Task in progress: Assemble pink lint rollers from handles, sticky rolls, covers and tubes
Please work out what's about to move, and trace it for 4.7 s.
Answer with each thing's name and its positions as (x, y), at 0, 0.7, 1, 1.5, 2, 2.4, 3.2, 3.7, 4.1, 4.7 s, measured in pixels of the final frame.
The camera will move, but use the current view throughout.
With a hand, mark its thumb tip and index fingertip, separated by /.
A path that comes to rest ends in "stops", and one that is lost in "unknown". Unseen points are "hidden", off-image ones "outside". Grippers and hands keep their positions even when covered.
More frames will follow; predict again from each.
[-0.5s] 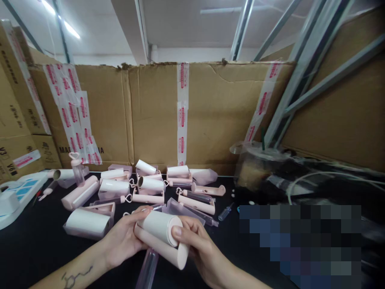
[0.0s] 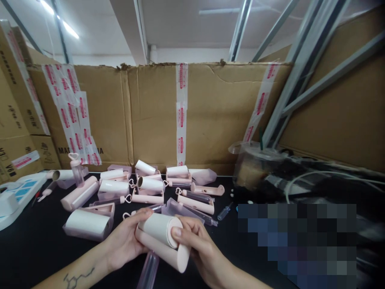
pink lint roller with white roll and heart-topped handle: (162, 239) (155, 230) (161, 237) (155, 234) (150, 221) (150, 222) (181, 223) (177, 209) (169, 227) (167, 232)
translucent roller cover: (183, 211) (183, 211) (183, 211) (183, 211) (183, 211) (183, 211) (183, 211) (183, 211) (171, 246) (168, 248)
left hand: (152, 213)/(151, 211) (147, 211)/(149, 211) (154, 214)/(156, 219) (151, 214)/(148, 218) (147, 206)/(148, 203) (149, 211)/(149, 207) (142, 202)/(164, 211) (158, 240)/(151, 200) (157, 241)/(156, 210) (157, 247)/(157, 212)
right hand: (173, 230)/(187, 243) (168, 222)/(170, 229) (172, 223)/(172, 230) (171, 228)/(181, 240) (169, 229)/(168, 198) (170, 229)/(167, 201) (191, 223)/(179, 203) (181, 214)/(184, 209) (176, 239)/(172, 209) (173, 223)/(172, 229)

